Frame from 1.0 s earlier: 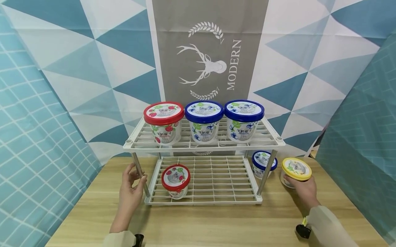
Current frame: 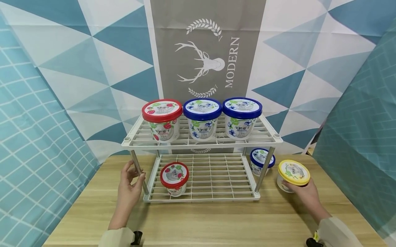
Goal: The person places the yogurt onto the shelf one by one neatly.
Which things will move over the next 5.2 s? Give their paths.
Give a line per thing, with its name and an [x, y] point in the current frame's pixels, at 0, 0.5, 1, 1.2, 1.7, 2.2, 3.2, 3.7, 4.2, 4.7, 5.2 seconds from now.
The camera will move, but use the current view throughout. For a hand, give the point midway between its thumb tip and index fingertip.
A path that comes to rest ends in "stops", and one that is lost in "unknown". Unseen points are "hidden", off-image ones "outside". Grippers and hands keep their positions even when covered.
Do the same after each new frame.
yogurt cup with yellow lid: [292, 176] [292, 178] [292, 182] [291, 183] [289, 186] [287, 190] [276, 194] [269, 196] [263, 195] [255, 194] [246, 192]
right hand: [293, 179] [291, 180] [290, 184] [290, 185] [288, 189] [284, 194] [274, 198] [268, 199] [261, 198] [253, 197] [244, 194]

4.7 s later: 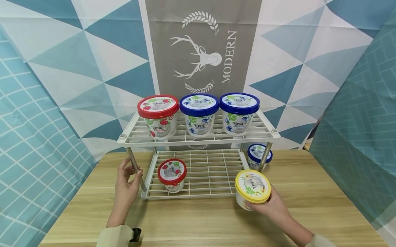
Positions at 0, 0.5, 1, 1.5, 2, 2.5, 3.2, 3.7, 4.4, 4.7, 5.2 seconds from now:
yogurt cup with yellow lid: [252, 190] [244, 187] [236, 184] [228, 179] [223, 176] [217, 175] [211, 174] [205, 173] [202, 173] stops
right hand: [251, 193] [241, 189] [233, 187] [225, 181] [220, 177] [213, 177] [208, 177] [201, 175] stops

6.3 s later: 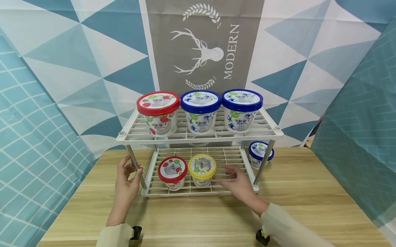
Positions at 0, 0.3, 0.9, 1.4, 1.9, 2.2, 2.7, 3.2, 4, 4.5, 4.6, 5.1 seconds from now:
yogurt cup with blue lid: [260, 154] [260, 154] [260, 154] [260, 154] [260, 154] [261, 155] [261, 155] [260, 155] [265, 157] [272, 159] [272, 160] [277, 165]
right hand: [218, 175] [228, 176] [256, 180] [271, 175] [269, 164] [265, 161] [258, 158] [257, 156] [265, 159] [272, 161] [273, 162] [278, 168]

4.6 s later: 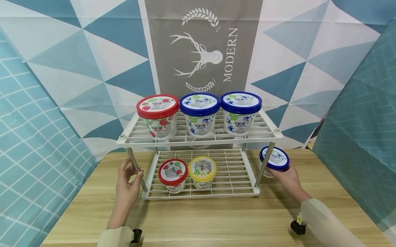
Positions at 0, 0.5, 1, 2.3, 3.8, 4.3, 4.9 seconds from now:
yogurt cup with blue lid: [273, 162] [277, 167] [279, 172] [281, 180] [267, 188] [258, 186] [252, 184]
right hand: [274, 164] [279, 170] [280, 176] [283, 184] [268, 189] [258, 188] [253, 186]

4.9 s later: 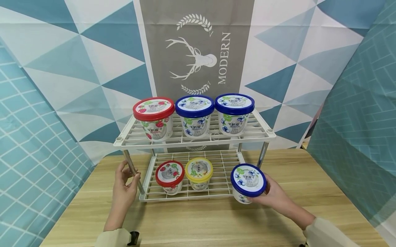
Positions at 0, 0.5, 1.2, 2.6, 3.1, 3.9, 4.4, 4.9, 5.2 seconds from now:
yogurt cup with blue lid: [247, 183] [244, 183] [240, 181] [234, 175] [230, 174] stops
right hand: [248, 185] [244, 185] [241, 182] [233, 178] [229, 178] [229, 176] stops

